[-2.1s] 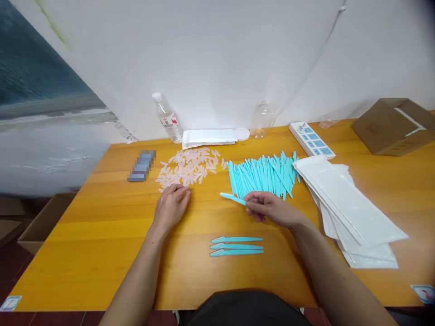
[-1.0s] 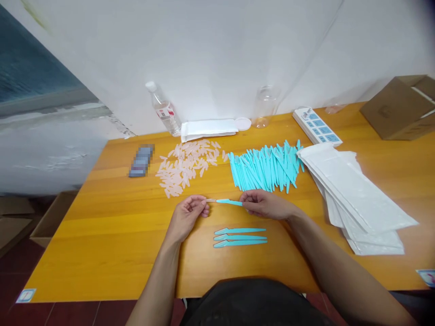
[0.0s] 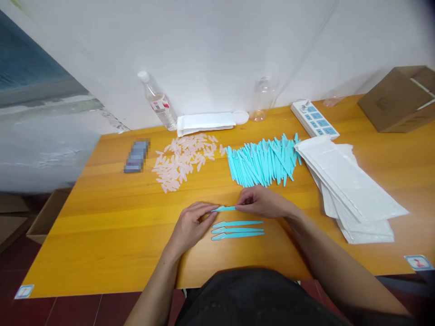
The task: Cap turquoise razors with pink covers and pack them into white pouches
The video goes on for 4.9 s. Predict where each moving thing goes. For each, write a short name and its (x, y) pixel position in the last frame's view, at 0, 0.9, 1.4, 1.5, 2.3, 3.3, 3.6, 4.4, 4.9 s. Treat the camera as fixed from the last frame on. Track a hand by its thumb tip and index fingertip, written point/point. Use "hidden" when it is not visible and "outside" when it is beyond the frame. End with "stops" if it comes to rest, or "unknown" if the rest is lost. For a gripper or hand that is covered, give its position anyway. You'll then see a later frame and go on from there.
turquoise razor: (233, 208) (240, 223) stops
turquoise razor: hidden hidden (249, 169) (242, 180) (240, 190) (241, 218) stops
turquoise razor: hidden hidden hidden hidden hidden hidden hidden (253, 166) (238, 186)
pink razor cover: (217, 209) (220, 222) stops
pink razor cover: hidden hidden hidden hidden (212, 189) hidden hidden (219, 219) (219, 219)
left hand: (217, 214)/(223, 209) (213, 205)/(218, 191) (200, 165)/(204, 163) (203, 163)/(205, 166) (212, 190)/(213, 193) (234, 245)/(237, 211) (231, 242)/(236, 212) (200, 167)/(199, 165) (205, 176)/(205, 173)
right hand: (237, 208)/(243, 213) (262, 167)/(266, 169) (258, 175)/(257, 176) (249, 183)/(250, 185) (247, 193)/(247, 194) (255, 178)/(263, 188) (270, 166)/(272, 169) (253, 172)/(255, 174) (240, 193)/(240, 193)

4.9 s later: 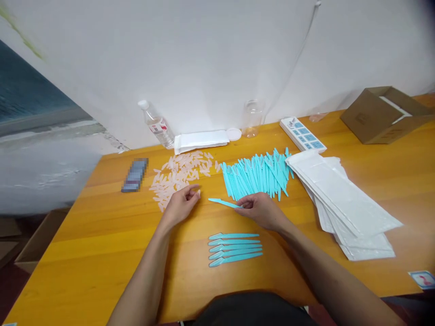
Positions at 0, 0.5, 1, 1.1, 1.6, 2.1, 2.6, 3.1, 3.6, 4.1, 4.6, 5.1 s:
turquoise razor: (230, 205) (229, 205) (231, 204) (232, 204) (232, 206) (230, 209) (233, 235) stops
turquoise razor: hidden hidden hidden hidden hidden hidden hidden hidden hidden (241, 200) (236, 201) (234, 206)
pink razor cover: (198, 192) (201, 203) (204, 206) (207, 204) (211, 207) (211, 210) (212, 219) (214, 227) (215, 237) stops
pink razor cover: hidden hidden hidden hidden hidden hidden hidden hidden hidden hidden (203, 184) (208, 204)
left hand: (201, 194)/(201, 190) (198, 204)/(198, 197) (203, 209)/(207, 205) (203, 209)/(207, 206) (206, 208)/(208, 212) (209, 211)/(209, 219) (225, 251)/(227, 225) (227, 274)/(229, 234) (195, 197)/(195, 185) (197, 177)/(199, 179) (203, 183)/(204, 182) (204, 204)/(206, 202)
right hand: (235, 210)/(236, 210) (236, 209)/(236, 209) (239, 207)/(239, 207) (240, 207)/(240, 207) (240, 208)/(238, 209) (238, 212)/(236, 212) (241, 219)/(245, 226) (250, 187)/(254, 189) (254, 182)/(256, 185) (246, 200)/(250, 208) (243, 202)/(247, 209) (242, 207)/(245, 213)

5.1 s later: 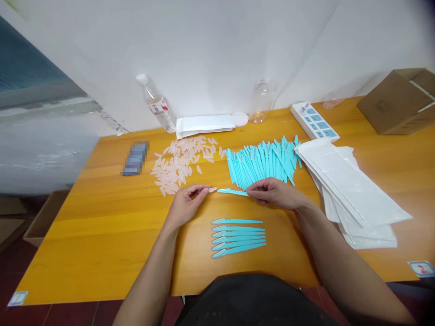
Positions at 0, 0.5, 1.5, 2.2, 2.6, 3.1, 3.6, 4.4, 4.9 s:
turquoise razor: (239, 193) (233, 200) (232, 222) (226, 223) (223, 226) (232, 219) stops
pink razor cover: (212, 189) (218, 198) (217, 223) (212, 224) (210, 227) (214, 223) stops
left hand: (208, 189)/(210, 188) (217, 198)/(219, 197) (222, 232)/(223, 215) (216, 226)/(220, 211) (217, 227)/(220, 214) (213, 222)/(219, 212) (206, 200)/(214, 193) (209, 184)/(210, 185) (205, 187)/(206, 187)
right hand: (248, 193)/(249, 200) (245, 197)/(245, 203) (246, 227)/(243, 211) (254, 180)/(259, 185) (251, 183)/(255, 179) (255, 178)/(255, 180) (253, 173)/(253, 175) (244, 188)/(245, 194) (244, 190)/(245, 196)

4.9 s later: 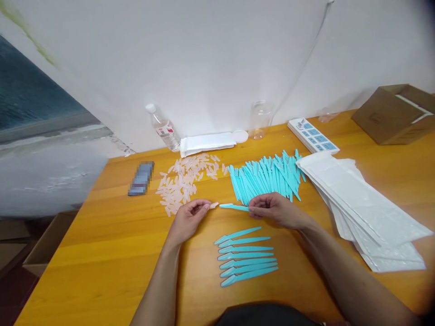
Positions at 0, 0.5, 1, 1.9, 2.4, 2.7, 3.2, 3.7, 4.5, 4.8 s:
turquoise razor: (241, 208) (240, 228) (242, 242) stops
turquoise razor: hidden hidden hidden (249, 210) (244, 216) (242, 215) (241, 218) (244, 220) (240, 239) (240, 239)
pink razor cover: (213, 206) (226, 231) (224, 242) stops
pink razor cover: hidden hidden hidden (211, 195) (211, 203) (214, 210) (220, 214) (226, 216) (223, 234) (223, 234)
white pouch: (362, 199) (362, 199) (362, 199) (362, 199) (362, 199) (362, 199) (362, 199) (362, 199) (362, 199) (348, 178)
left hand: (211, 206)/(211, 206) (224, 232)/(228, 235) (203, 194)/(207, 191) (212, 197)/(213, 189) (211, 206)/(214, 204) (214, 211)/(217, 213) (218, 214)/(221, 215) (224, 216)/(227, 217) (222, 225)/(225, 225) (217, 217)/(221, 214)
right hand: (250, 209)/(251, 214) (245, 226)/(248, 232) (249, 193)/(251, 194) (248, 216)/(252, 217) (249, 216)/(248, 223) (251, 216)/(249, 222) (252, 219)/(249, 225) (252, 220)/(248, 226) (253, 213)/(257, 216) (313, 177)/(346, 158)

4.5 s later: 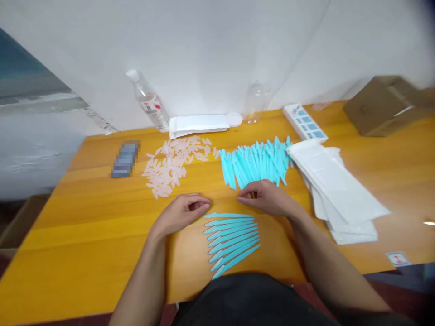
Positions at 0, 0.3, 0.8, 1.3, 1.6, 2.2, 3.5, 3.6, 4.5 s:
turquoise razor: (229, 226) (229, 226) (229, 226) (229, 226) (229, 226) (229, 226) (225, 224) (218, 221) hidden
turquoise razor: (229, 216) (229, 216) (229, 216) (229, 216) (220, 219) (205, 213) hidden hidden hidden
pink razor cover: (211, 216) (211, 216) (211, 216) (210, 217) (210, 217) (190, 212) hidden hidden hidden
white pouch: (336, 181) (328, 165) (318, 168) (251, 207) (251, 203) (241, 208) (251, 207) stops
left hand: (208, 207)/(211, 208) (204, 200)/(208, 198) (212, 197)/(213, 185) (221, 206)/(219, 194) (207, 220)/(211, 218) (186, 217)/(188, 214) (209, 229)/(208, 230) (209, 227)/(208, 227) (209, 234)/(209, 231)
right hand: (239, 197)/(242, 199) (297, 164)/(329, 147) (304, 182)/(325, 150) (247, 215)/(238, 179) (249, 214)/(239, 181) (237, 217)/(223, 191) (244, 215)/(232, 188) (244, 215)/(232, 187) (243, 220)/(229, 190)

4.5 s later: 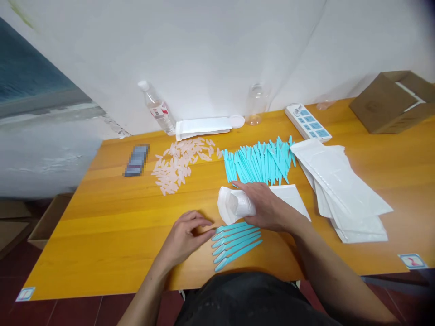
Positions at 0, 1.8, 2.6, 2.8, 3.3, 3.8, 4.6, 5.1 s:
turquoise razor: (236, 237) (236, 237) (236, 237) (236, 237) (236, 237) (220, 225) (227, 205) hidden
turquoise razor: (236, 232) hidden (205, 214) (193, 201) hidden hidden hidden hidden
pink razor cover: (217, 244) (217, 244) (217, 244) (217, 244) (217, 244) (203, 230) hidden hidden
pink razor cover: (217, 236) hidden (185, 216) (169, 205) hidden hidden hidden hidden
left hand: (213, 227)/(213, 224) (232, 276)/(242, 239) (178, 220)/(179, 219) (168, 208)/(167, 206) (213, 242)/(215, 235) (194, 228)/(197, 227) (206, 216)/(214, 205) (210, 253)/(214, 250)
right hand: (246, 215)/(232, 186) (246, 214)/(232, 186) (252, 209)/(239, 179) (252, 210)/(237, 179) (249, 212)/(234, 180) (249, 211)/(235, 180) (248, 216)/(231, 184) (246, 213)/(234, 178)

